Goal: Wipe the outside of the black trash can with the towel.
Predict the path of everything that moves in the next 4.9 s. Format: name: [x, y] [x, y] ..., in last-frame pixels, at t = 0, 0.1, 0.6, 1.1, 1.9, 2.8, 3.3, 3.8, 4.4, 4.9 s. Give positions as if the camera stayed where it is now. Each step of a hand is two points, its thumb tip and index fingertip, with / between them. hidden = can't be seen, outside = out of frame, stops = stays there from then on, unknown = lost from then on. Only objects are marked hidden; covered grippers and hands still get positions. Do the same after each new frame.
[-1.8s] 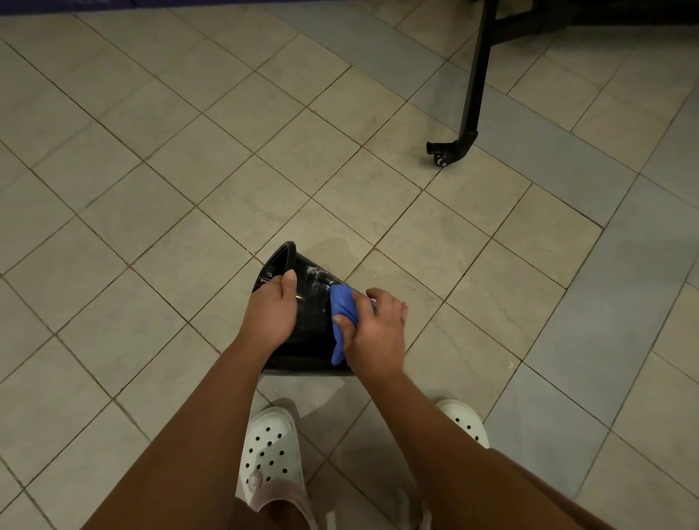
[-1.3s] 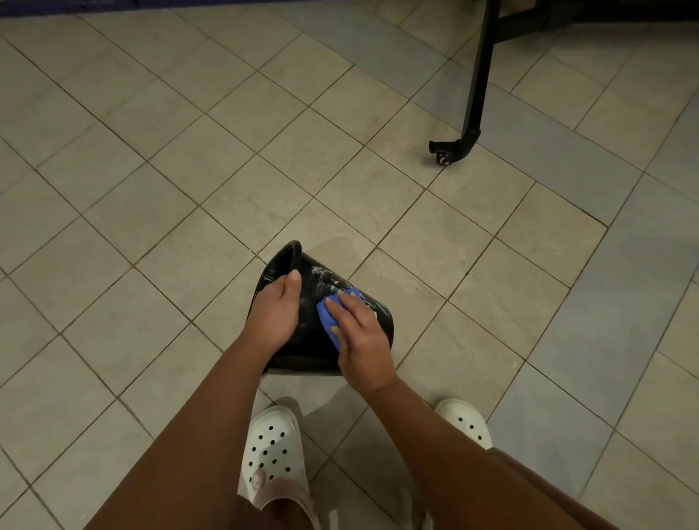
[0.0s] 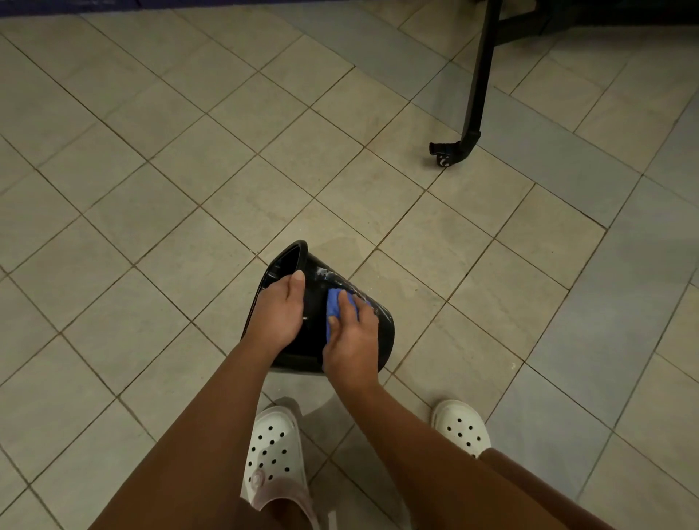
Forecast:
black trash can: [316, 318] [319, 318] [330, 321] [330, 324] [329, 325] [327, 329] [314, 325] [311, 323] [310, 327] [314, 329]
blue towel: [337, 307] [324, 312] [321, 317] [322, 309] [314, 305] [316, 297] [320, 290] [320, 301] [334, 312] [341, 314]
left hand: [295, 266]/[306, 293] [293, 266]/[305, 294] [293, 266]/[312, 298] [290, 263]/[323, 291] [285, 261]/[315, 283] [292, 265]/[325, 288] [290, 264]/[319, 289] [285, 262]/[310, 288] [271, 268]/[290, 291] [273, 264]/[292, 290]
right hand: [334, 312]/[345, 288] [314, 326]/[320, 300] [309, 347]/[314, 306] [319, 321]/[319, 293] [315, 321]/[314, 293] [321, 306]/[320, 269] [325, 307]/[321, 273] [322, 305]/[322, 274] [331, 323]/[342, 288] [339, 326]/[352, 285]

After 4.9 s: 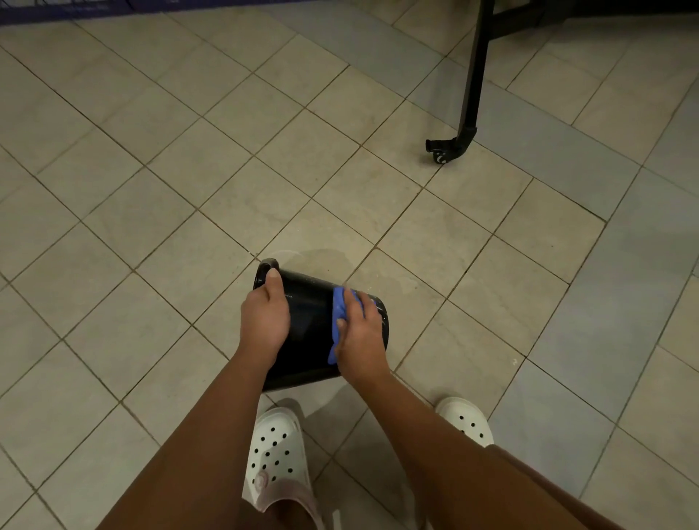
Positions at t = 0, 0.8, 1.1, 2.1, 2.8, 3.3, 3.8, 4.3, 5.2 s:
blue towel: [340, 314] [329, 316] [343, 315] [353, 315] [350, 316] [370, 334] [391, 282] [356, 312] [354, 330]
left hand: [270, 266]/[290, 292] [262, 268]/[283, 290] [265, 267]/[284, 289] [264, 265]/[284, 289] [266, 262]/[286, 290] [258, 264]/[277, 287] [260, 263]/[281, 289] stops
right hand: [338, 326]/[351, 284] [331, 319]/[332, 287] [335, 329]/[353, 288] [346, 330]/[365, 289] [340, 342]/[358, 296] [372, 324]/[376, 299] [373, 287]/[398, 273] [341, 343]/[346, 309] [346, 363]/[344, 323]

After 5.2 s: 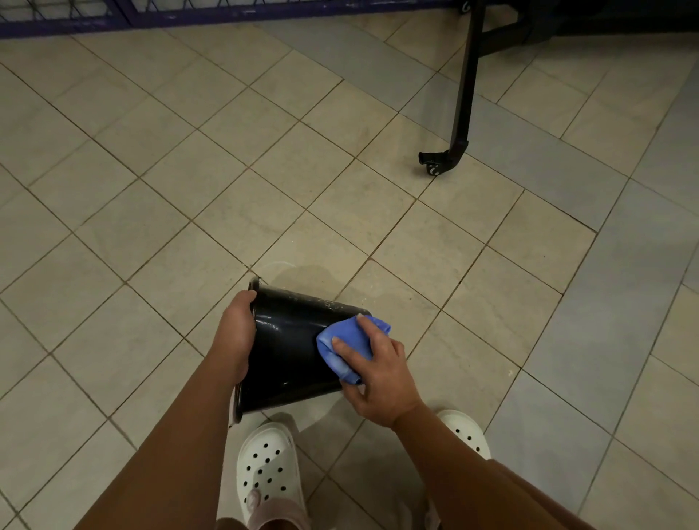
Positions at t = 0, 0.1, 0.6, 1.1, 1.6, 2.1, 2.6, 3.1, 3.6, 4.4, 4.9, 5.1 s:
black trash can: [299, 348] [298, 348] [305, 345] [306, 333] [307, 329] [305, 322] [305, 323] [305, 322] [305, 334] stops
blue towel: [348, 343] [346, 349] [368, 344] [365, 335] [361, 335] [359, 332] [354, 336] [369, 330] [356, 331] [349, 324] [355, 324] [353, 330]
left hand: [256, 291]/[273, 305] [255, 279]/[279, 304] [264, 278]/[272, 295] [263, 277]/[284, 294] [261, 277]/[279, 297] [268, 273]/[283, 295] [271, 275]/[284, 297] [285, 279]/[295, 281] [254, 277]/[273, 290] [255, 283]/[270, 297] [256, 284]/[271, 299] [261, 285]/[275, 303]
right hand: [340, 376]/[338, 336] [343, 378]/[335, 342] [359, 365]/[369, 335] [360, 348]/[371, 317] [358, 361]/[366, 320] [353, 359]/[365, 317] [347, 360]/[362, 318] [366, 351]/[375, 316] [358, 348]/[359, 318] [355, 342]/[351, 303] [362, 345]/[360, 305] [352, 351]/[356, 312]

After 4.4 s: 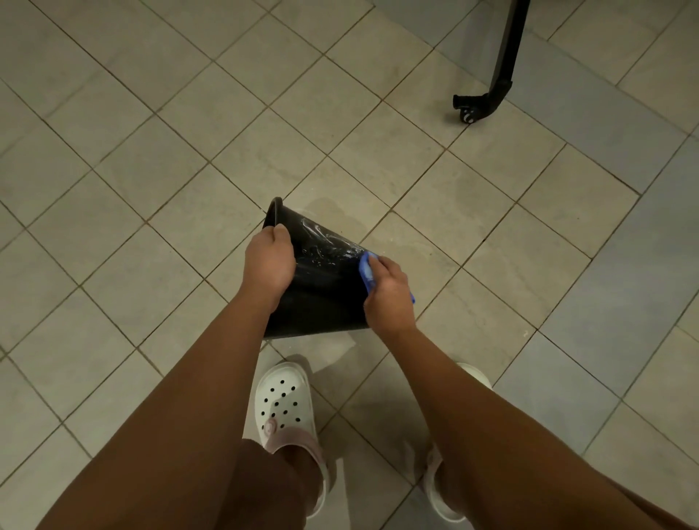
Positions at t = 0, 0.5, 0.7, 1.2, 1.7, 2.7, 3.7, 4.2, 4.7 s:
blue towel: [368, 272] [374, 273] [372, 278] [380, 283] [371, 280] [379, 289] [385, 289] [364, 282] [355, 286]
left hand: [276, 223]/[291, 239] [278, 224]/[292, 241] [283, 225]/[296, 245] [293, 221]/[304, 242] [292, 223]/[302, 246] [295, 224]/[301, 250] [287, 227]/[295, 251] [283, 228]/[290, 248] [291, 227]/[299, 248]
right hand: [374, 290]/[372, 252] [380, 294]/[381, 254] [370, 298]/[377, 261] [377, 307]/[388, 268] [370, 306]/[373, 266] [373, 320]/[382, 276] [380, 313]/[386, 273] [360, 313]/[356, 267] [351, 319]/[343, 270]

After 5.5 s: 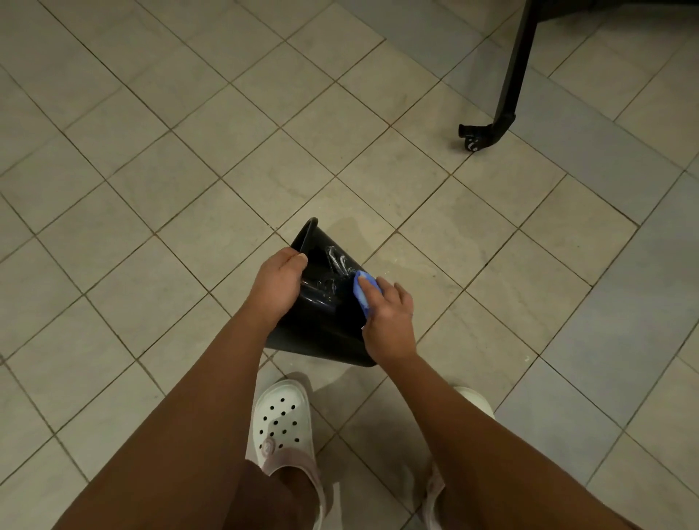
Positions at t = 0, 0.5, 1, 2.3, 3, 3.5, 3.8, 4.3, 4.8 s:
black trash can: [327, 302] [334, 309] [326, 311] [336, 291] [330, 304] [339, 305] [337, 298] stops
blue towel: [365, 291] [385, 321] [344, 293] [366, 280] [350, 286] [339, 288] [364, 288] [363, 287] [384, 293]
left hand: [302, 253]/[313, 264] [315, 246]/[330, 256] [300, 252]/[316, 256] [314, 248]/[331, 256] [306, 236]/[333, 265] [316, 244]/[337, 268] [320, 241]/[335, 267] [314, 244]/[333, 264] [310, 243]/[323, 268]
right hand: [369, 316]/[364, 277] [379, 349]/[383, 309] [343, 317]/[336, 279] [357, 307]/[365, 258] [354, 299]/[353, 262] [329, 308]/[326, 276] [353, 318]/[358, 279] [350, 311]/[360, 268] [372, 317]/[385, 276]

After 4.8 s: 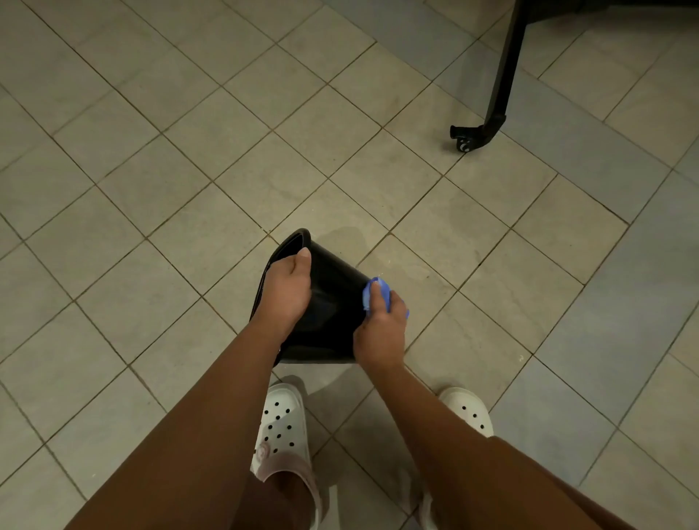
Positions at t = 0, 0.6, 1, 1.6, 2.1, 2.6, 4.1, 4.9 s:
black trash can: [329, 304] [336, 304] [331, 304] [332, 305] [332, 298] [336, 301] [337, 313] [326, 321]
blue towel: [378, 295] [385, 299] [387, 304] [425, 331] [398, 288] [407, 308] [408, 298] [401, 313]
left hand: [302, 246]/[315, 271] [314, 246]/[320, 274] [304, 248]/[313, 276] [291, 248]/[309, 268] [303, 256]/[312, 264] [291, 244]/[303, 253] [326, 254]/[334, 283] [307, 247]/[320, 273]
right hand: [366, 320]/[379, 278] [364, 326]/[388, 287] [379, 323]/[385, 285] [419, 344]/[426, 325] [393, 299]/[402, 270] [394, 324]/[402, 298] [407, 309]/[412, 282] [391, 327]/[402, 295]

